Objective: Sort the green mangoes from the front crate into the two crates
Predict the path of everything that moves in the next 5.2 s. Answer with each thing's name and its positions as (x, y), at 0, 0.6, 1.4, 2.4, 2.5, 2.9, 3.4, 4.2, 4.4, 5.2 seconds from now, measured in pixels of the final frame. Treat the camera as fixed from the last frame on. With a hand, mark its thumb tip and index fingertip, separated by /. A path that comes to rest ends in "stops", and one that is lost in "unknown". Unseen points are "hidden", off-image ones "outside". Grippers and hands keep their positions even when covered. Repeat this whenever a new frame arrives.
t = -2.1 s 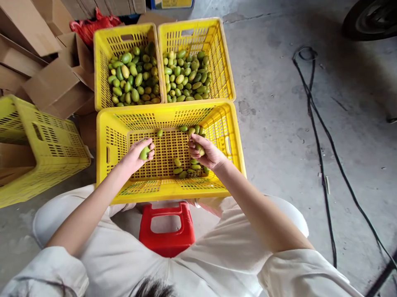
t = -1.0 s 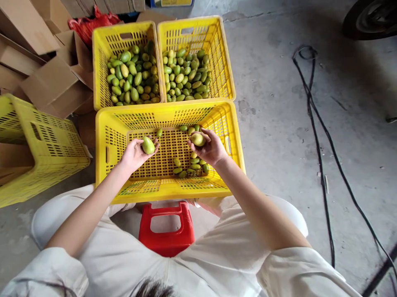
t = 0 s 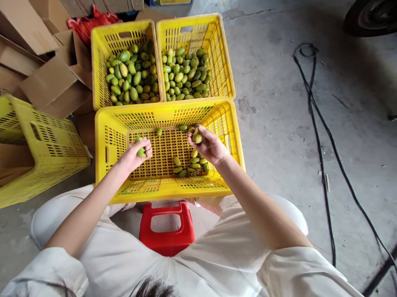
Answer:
plump light green mango: (141, 150) (156, 148) (151, 147) (146, 159) (148, 160) (153, 155) (152, 153) (153, 148) (148, 151) (148, 155)
yellowish green mango: (197, 137) (194, 134) (196, 141) (199, 146) (200, 146) (196, 141) (196, 140) (193, 140) (198, 147) (195, 153)
left hand: (153, 142)/(147, 143) (155, 142)/(158, 141) (154, 144)/(153, 141) (157, 148)/(151, 151) (157, 147)/(154, 152) (160, 149)/(160, 150) (153, 139)/(160, 148) (152, 138)/(156, 142) (157, 146)/(153, 146) (154, 145)/(151, 143)
right hand: (196, 127)/(200, 129) (198, 128)/(195, 124) (191, 133)/(193, 129) (190, 133)/(195, 140) (193, 129)/(195, 140) (191, 134)/(195, 132) (197, 129)/(192, 132) (194, 131)/(189, 133) (190, 136)/(193, 137) (186, 145)/(184, 136)

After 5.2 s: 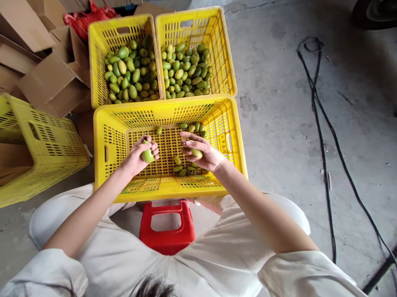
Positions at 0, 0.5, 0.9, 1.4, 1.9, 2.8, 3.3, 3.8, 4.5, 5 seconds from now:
plump light green mango: (147, 154) (150, 151) (144, 154) (150, 148) (148, 156) (146, 151) (144, 156) (142, 143) (144, 141) (142, 148)
yellowish green mango: (195, 153) (194, 147) (193, 149) (192, 144) (198, 148) (194, 141) (196, 150) (192, 135) (193, 136) (195, 142)
left hand: (153, 144)/(150, 142) (150, 139)/(153, 144) (155, 146)/(150, 146) (147, 134)/(152, 139) (156, 142)/(156, 147) (150, 137)/(154, 144) (155, 143)/(153, 145) (147, 136)/(146, 132) (145, 133)/(144, 133) (141, 137)/(149, 140)
right hand: (186, 144)/(183, 135) (189, 136)/(183, 135) (185, 142)/(184, 135) (191, 139)/(192, 133) (190, 132)/(191, 141) (194, 126)/(191, 134) (184, 140)/(192, 143) (194, 131)/(192, 125) (195, 130)/(192, 125) (191, 128)/(188, 138)

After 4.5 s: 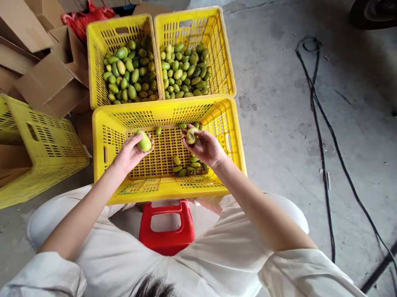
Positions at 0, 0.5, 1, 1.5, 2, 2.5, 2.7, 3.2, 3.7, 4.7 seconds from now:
plump light green mango: (143, 142) (141, 149) (142, 152) (148, 144) (146, 153) (139, 147) (142, 149) (142, 152) (150, 146) (143, 149)
yellowish green mango: (192, 136) (194, 142) (193, 150) (188, 138) (197, 137) (194, 145) (197, 147) (195, 149) (189, 140) (185, 138)
left hand: (144, 134)/(143, 134) (140, 137)/(148, 140) (152, 143)/(149, 146) (144, 136)/(149, 137) (152, 140)/(154, 146) (149, 140)/(145, 139) (147, 134)/(146, 141) (153, 144)/(147, 144) (147, 137)/(152, 137) (151, 143)/(148, 143)
right hand: (194, 131)/(191, 126) (190, 128)/(187, 139) (184, 139)/(188, 137) (190, 132)/(189, 129) (192, 129)/(193, 132) (189, 137)/(193, 133) (189, 131)/(192, 139) (186, 141)/(184, 131) (191, 132)/(188, 129) (187, 133)/(184, 128)

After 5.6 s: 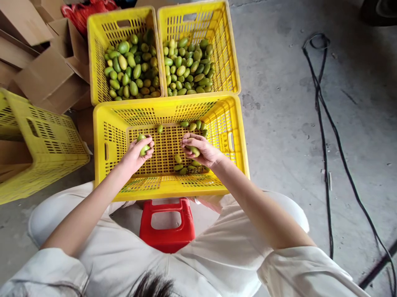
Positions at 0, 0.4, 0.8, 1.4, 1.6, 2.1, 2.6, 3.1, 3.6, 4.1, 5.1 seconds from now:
plump light green mango: (143, 146) (150, 141) (150, 151) (153, 144) (149, 149) (150, 145) (152, 147) (141, 125) hidden hidden hidden
yellowish green mango: (193, 150) (190, 138) (193, 143) (190, 137) (192, 148) (188, 158) hidden hidden hidden hidden hidden
oval green mango: (160, 128) (160, 128) (160, 128) (160, 128) (160, 128) (160, 128) (160, 128) (160, 128) (160, 128) (162, 139) (166, 160)
left hand: (154, 139)/(150, 140) (150, 137)/(151, 135) (157, 139)/(156, 141) (158, 143)/(156, 139) (160, 144)/(154, 143) (145, 133)/(152, 136) (144, 136)/(152, 138) (120, 113)/(138, 114) (146, 131)/(152, 131) unknown
right hand: (184, 140)/(187, 139) (191, 130)/(189, 126) (188, 131)/(189, 134) (188, 133)/(187, 127) (183, 137)/(185, 140) (188, 149)/(188, 150) (195, 132)/(197, 127) (193, 172)/(200, 163) (193, 172)/(199, 164) (189, 176)/(189, 176) unknown

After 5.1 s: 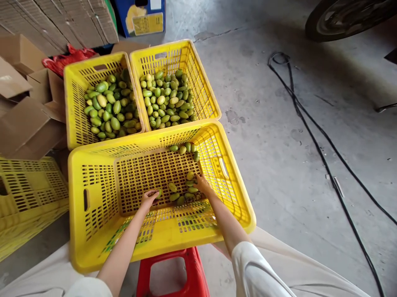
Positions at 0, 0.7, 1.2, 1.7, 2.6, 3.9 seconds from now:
oval green mango: (158, 194) (152, 199) (154, 200) (142, 208) (140, 212) (140, 208)
darker green mango: hidden hidden (191, 183) (174, 200) (162, 209) (165, 206)
left hand: (160, 192)/(159, 191) (158, 198)/(156, 193) (161, 198)/(158, 197) (144, 204)/(145, 201) (144, 207)/(141, 205) (141, 205)/(141, 199)

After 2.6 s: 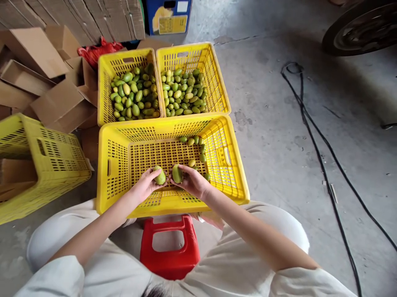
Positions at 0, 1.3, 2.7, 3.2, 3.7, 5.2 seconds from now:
darker green mango: (177, 173) (179, 172) (178, 169) (185, 174) stops
left hand: (162, 171)/(160, 170) (162, 168)/(160, 165) (162, 168)/(164, 162) (154, 163)/(159, 171) (164, 168)/(163, 172) (158, 162)/(163, 169)

